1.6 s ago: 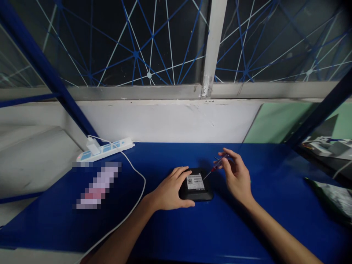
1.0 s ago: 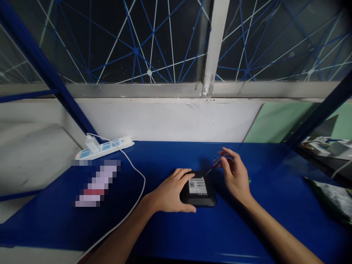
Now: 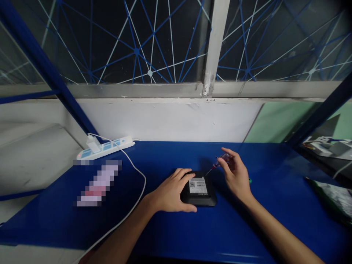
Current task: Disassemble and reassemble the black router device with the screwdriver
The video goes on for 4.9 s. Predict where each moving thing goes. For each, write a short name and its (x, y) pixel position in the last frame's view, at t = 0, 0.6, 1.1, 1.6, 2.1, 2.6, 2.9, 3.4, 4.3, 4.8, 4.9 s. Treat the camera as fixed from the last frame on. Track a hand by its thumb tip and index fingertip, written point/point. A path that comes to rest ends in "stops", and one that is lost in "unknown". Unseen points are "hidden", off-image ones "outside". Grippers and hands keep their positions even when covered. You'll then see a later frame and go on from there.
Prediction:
black router with white label: (199, 189) (198, 189) (197, 183) stops
small red and clear-blue screwdriver: (216, 165) (215, 165) (216, 171) (215, 171) (215, 173) (216, 174) (215, 174) stops
left hand: (196, 215)/(197, 174) (194, 217)/(195, 174) (196, 206)/(190, 166) (195, 204)/(191, 167) unknown
right hand: (220, 159)/(221, 148) (222, 158)/(224, 148) (218, 161)/(218, 152) (219, 161)/(218, 152) (218, 161)/(216, 153) (219, 161)/(216, 156) (223, 160)/(216, 151) (218, 161)/(218, 150) (220, 162)/(217, 153) (219, 163)/(218, 152) (220, 162)/(220, 150)

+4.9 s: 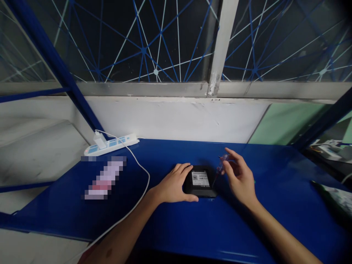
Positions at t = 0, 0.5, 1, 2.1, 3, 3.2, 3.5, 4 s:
small red and clear-blue screwdriver: (218, 171) (206, 175) stops
left hand: (199, 204)/(195, 166) (203, 210)/(201, 171) stops
right hand: (224, 162)/(224, 150) (215, 169)/(213, 158) (213, 170)/(212, 160) (213, 170)/(212, 161) (216, 169)/(212, 156) (214, 170)/(213, 158) (215, 170)/(212, 156) (213, 170)/(212, 160)

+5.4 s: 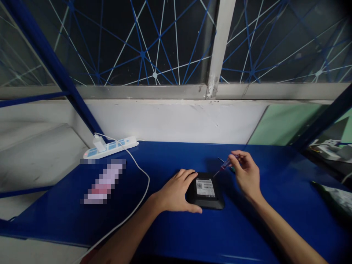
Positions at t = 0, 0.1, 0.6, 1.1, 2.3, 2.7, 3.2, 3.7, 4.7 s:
small red and clear-blue screwdriver: (223, 168) (223, 167) (223, 166) (223, 166) (223, 167) (224, 167) (226, 171) (220, 176) (221, 176)
left hand: (203, 216)/(200, 175) (202, 217)/(200, 175) (202, 216)/(200, 175) (202, 216)/(200, 174) (203, 217)/(200, 175) (203, 217)/(200, 175) (200, 212)/(199, 173) (199, 207)/(197, 171) (199, 208)/(197, 171)
right hand: (230, 155)/(231, 153) (231, 155)/(231, 152) (231, 155)/(230, 151) (231, 156)/(230, 150) (234, 156)/(230, 151) (233, 156)/(230, 151) (230, 158)/(230, 150) (223, 163)/(220, 156) (227, 160)/(222, 157)

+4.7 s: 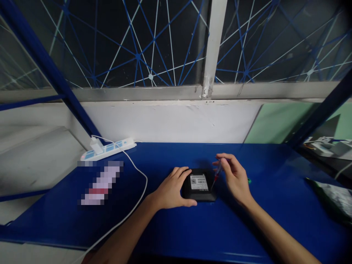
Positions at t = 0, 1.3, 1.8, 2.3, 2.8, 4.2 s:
small red and clear-blue screwdriver: (217, 175) (216, 175) (216, 175) (216, 174) (199, 169) (202, 172)
right hand: (222, 159)/(217, 156) (220, 160)/(217, 156) (218, 161)/(216, 156) (217, 162)/(215, 152) (202, 160)/(202, 151) (209, 162)/(205, 154)

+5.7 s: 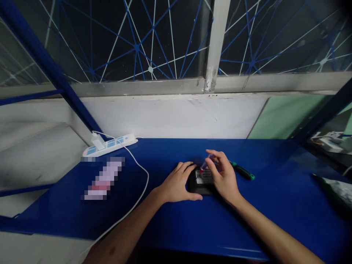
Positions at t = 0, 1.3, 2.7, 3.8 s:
small red and clear-blue screwdriver: (203, 167) (211, 165) (218, 174) (218, 174)
right hand: (208, 160)/(206, 151) (217, 151)/(219, 144) (241, 174)/(244, 169) (247, 164)/(248, 151)

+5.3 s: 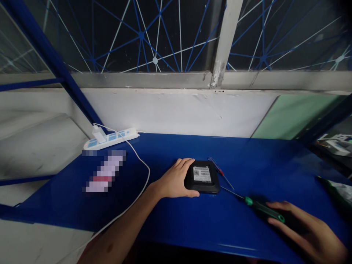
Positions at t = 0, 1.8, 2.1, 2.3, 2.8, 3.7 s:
green and black screwdriver: (254, 204) hidden hidden hidden (261, 174) (241, 169)

